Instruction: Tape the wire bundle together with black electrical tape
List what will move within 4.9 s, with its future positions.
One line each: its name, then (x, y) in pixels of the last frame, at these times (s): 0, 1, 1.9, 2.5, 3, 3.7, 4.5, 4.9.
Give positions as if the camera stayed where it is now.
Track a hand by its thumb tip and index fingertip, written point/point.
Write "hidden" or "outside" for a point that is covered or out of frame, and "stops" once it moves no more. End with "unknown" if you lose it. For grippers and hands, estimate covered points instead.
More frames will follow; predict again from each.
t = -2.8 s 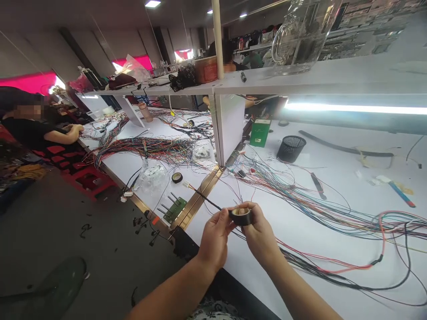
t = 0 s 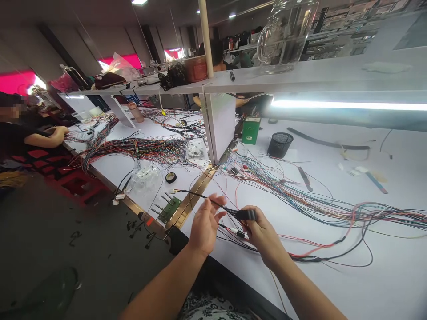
black electrical tape roll: (246, 214) (224, 218) (249, 214) (240, 230) (239, 236) (250, 226) (256, 227) (250, 227)
black-taped yellow wire bundle with white connector: (227, 210) (228, 209) (231, 210) (230, 210) (229, 214) (238, 218) (243, 218) (241, 215)
left hand: (209, 201)/(219, 199) (214, 198)/(221, 203) (218, 202)/(227, 204) (221, 196)/(228, 199) (220, 202)/(230, 207) (236, 213)/(248, 213) (233, 211)/(248, 214) (251, 217)/(258, 220)
right hand: (246, 214)/(242, 213) (260, 212)/(256, 210) (248, 213)/(241, 209) (252, 237)/(235, 215) (248, 238)/(230, 229) (251, 227)/(248, 232) (256, 233)/(256, 236) (260, 221)/(255, 212)

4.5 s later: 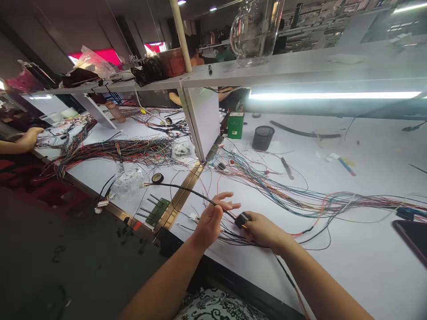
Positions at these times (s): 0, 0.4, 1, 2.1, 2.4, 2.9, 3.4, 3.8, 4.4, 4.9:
black electrical tape roll: (242, 220) (236, 220) (258, 216) (235, 219) (238, 219) (240, 222) (250, 224) (253, 222) (275, 216) (266, 221)
black-taped yellow wire bundle with white connector: (228, 212) (227, 210) (236, 215) (229, 204) (231, 204) (232, 203) (229, 205) (237, 205) (245, 209) (258, 196)
left hand: (217, 207)/(232, 208) (235, 211)/(243, 214) (234, 209)/(243, 216) (237, 203)/(242, 207) (240, 203)/(244, 206) (239, 201)/(247, 204) (237, 204)/(247, 209) (253, 214)/(265, 213) (246, 204)/(255, 209) (274, 208)/(283, 201)
right hand: (242, 226)/(242, 229) (245, 214)/(241, 205) (257, 220)/(249, 209) (309, 229)/(290, 220) (285, 223)/(268, 212) (243, 224)/(231, 218) (258, 225)/(249, 217) (254, 220)/(252, 208) (273, 219)/(269, 210) (264, 221)/(255, 211)

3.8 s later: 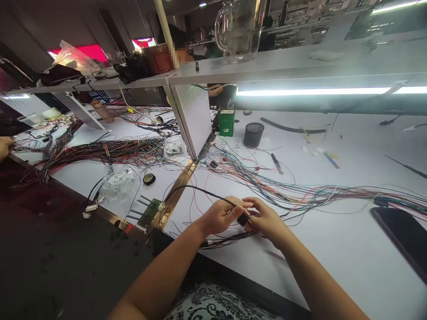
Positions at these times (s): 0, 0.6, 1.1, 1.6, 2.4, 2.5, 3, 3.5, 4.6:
black electrical tape roll: (244, 218) (263, 211) (253, 216) (248, 222) (258, 213) (256, 220) hidden hidden (328, 238)
black-taped yellow wire bundle with white connector: (228, 202) (236, 205) (248, 192) (255, 190) (243, 204) (242, 204) (240, 205) (240, 205) (219, 254)
multicolored wire harness: (282, 220) (282, 220) (282, 220) (282, 220) (282, 220) (282, 220) (282, 220) (282, 220) (246, 240)
left hand: (242, 210)/(254, 208) (236, 201)/(245, 205) (262, 203)/(271, 195) (263, 191)/(269, 188) (252, 211)/(249, 212) (252, 212)/(248, 214) (249, 214)/(249, 213) (245, 206)/(244, 200) (186, 234)/(179, 234)
right hand: (245, 216)/(243, 204) (263, 214)/(259, 205) (254, 216)/(246, 207) (254, 225)/(254, 211) (264, 224)/(252, 208) (257, 225)/(247, 213) (251, 214)/(256, 222) (296, 232)/(283, 216) (248, 243)/(243, 239)

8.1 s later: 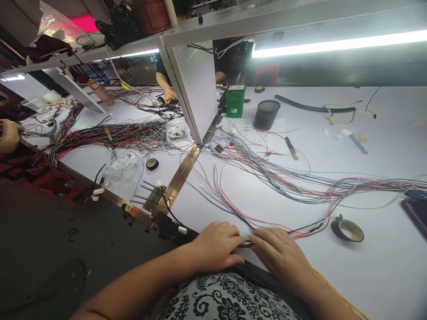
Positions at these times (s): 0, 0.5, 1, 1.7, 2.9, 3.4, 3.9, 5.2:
black-taped yellow wire bundle with white connector: (230, 244) (238, 237) (241, 231) (243, 225) (253, 219) (254, 220) (254, 220) (242, 234)
multicolored wire harness: (252, 236) (259, 236) (256, 230) (259, 228) (267, 224) (267, 222) (266, 221) (261, 228)
left hand: (244, 264)/(246, 243) (256, 255)/(249, 239) (245, 235)/(252, 235) (247, 231)/(248, 234) (257, 222)/(254, 219) (264, 230)/(264, 218) (257, 225)/(265, 215) (250, 226)/(257, 220)
right hand: (257, 249)/(249, 240) (265, 240)/(262, 239) (265, 235)/(259, 225) (271, 236)/(262, 225) (280, 233)/(266, 220) (281, 231)/(269, 219) (282, 229)/(266, 215) (267, 222)/(265, 203)

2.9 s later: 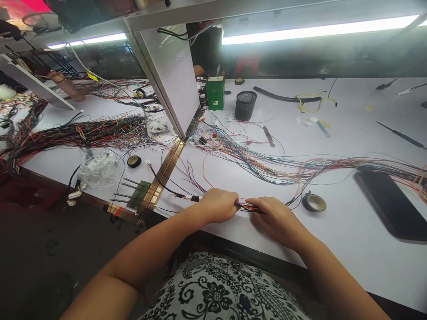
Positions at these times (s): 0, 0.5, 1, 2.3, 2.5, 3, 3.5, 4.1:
black-taped yellow wire bundle with white connector: (235, 204) (235, 204) (235, 204) (224, 218) (227, 218) (232, 214) (232, 214) (227, 216)
left hand: (238, 206)/(236, 204) (244, 212)/(245, 202) (238, 208)/(245, 199) (231, 209)/(237, 203) (238, 211)/(240, 204) (238, 201)/(239, 200) stops
right hand: (258, 213)/(246, 202) (259, 211)/(248, 202) (260, 209)/(246, 198) (247, 204)/(245, 188) (248, 202)/(247, 186) (249, 199)/(253, 183) (249, 202)/(246, 201) (245, 207)/(242, 208)

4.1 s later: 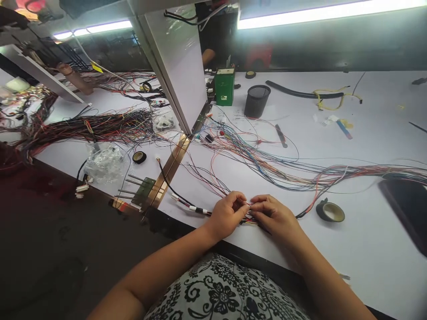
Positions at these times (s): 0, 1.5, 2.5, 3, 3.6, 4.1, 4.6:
black-taped yellow wire bundle with white connector: (234, 220) (227, 220) (218, 219) (219, 218) (219, 218) (219, 216) (221, 219)
multicolored wire harness: (249, 214) (248, 216) (236, 216) (237, 214) (236, 215) (237, 212) (234, 215)
left hand: (249, 207)/(247, 203) (229, 192)/(237, 190) (167, 165)/(161, 158) (163, 169)/(165, 167) (162, 170)/(163, 168) (164, 168)/(168, 167) (172, 179)/(180, 184)
right hand: (253, 211)/(249, 212) (262, 222)/(248, 215) (244, 228)/(234, 214) (245, 227)/(237, 210) (246, 227)/(234, 213) (249, 228)/(232, 214) (241, 217)/(227, 208)

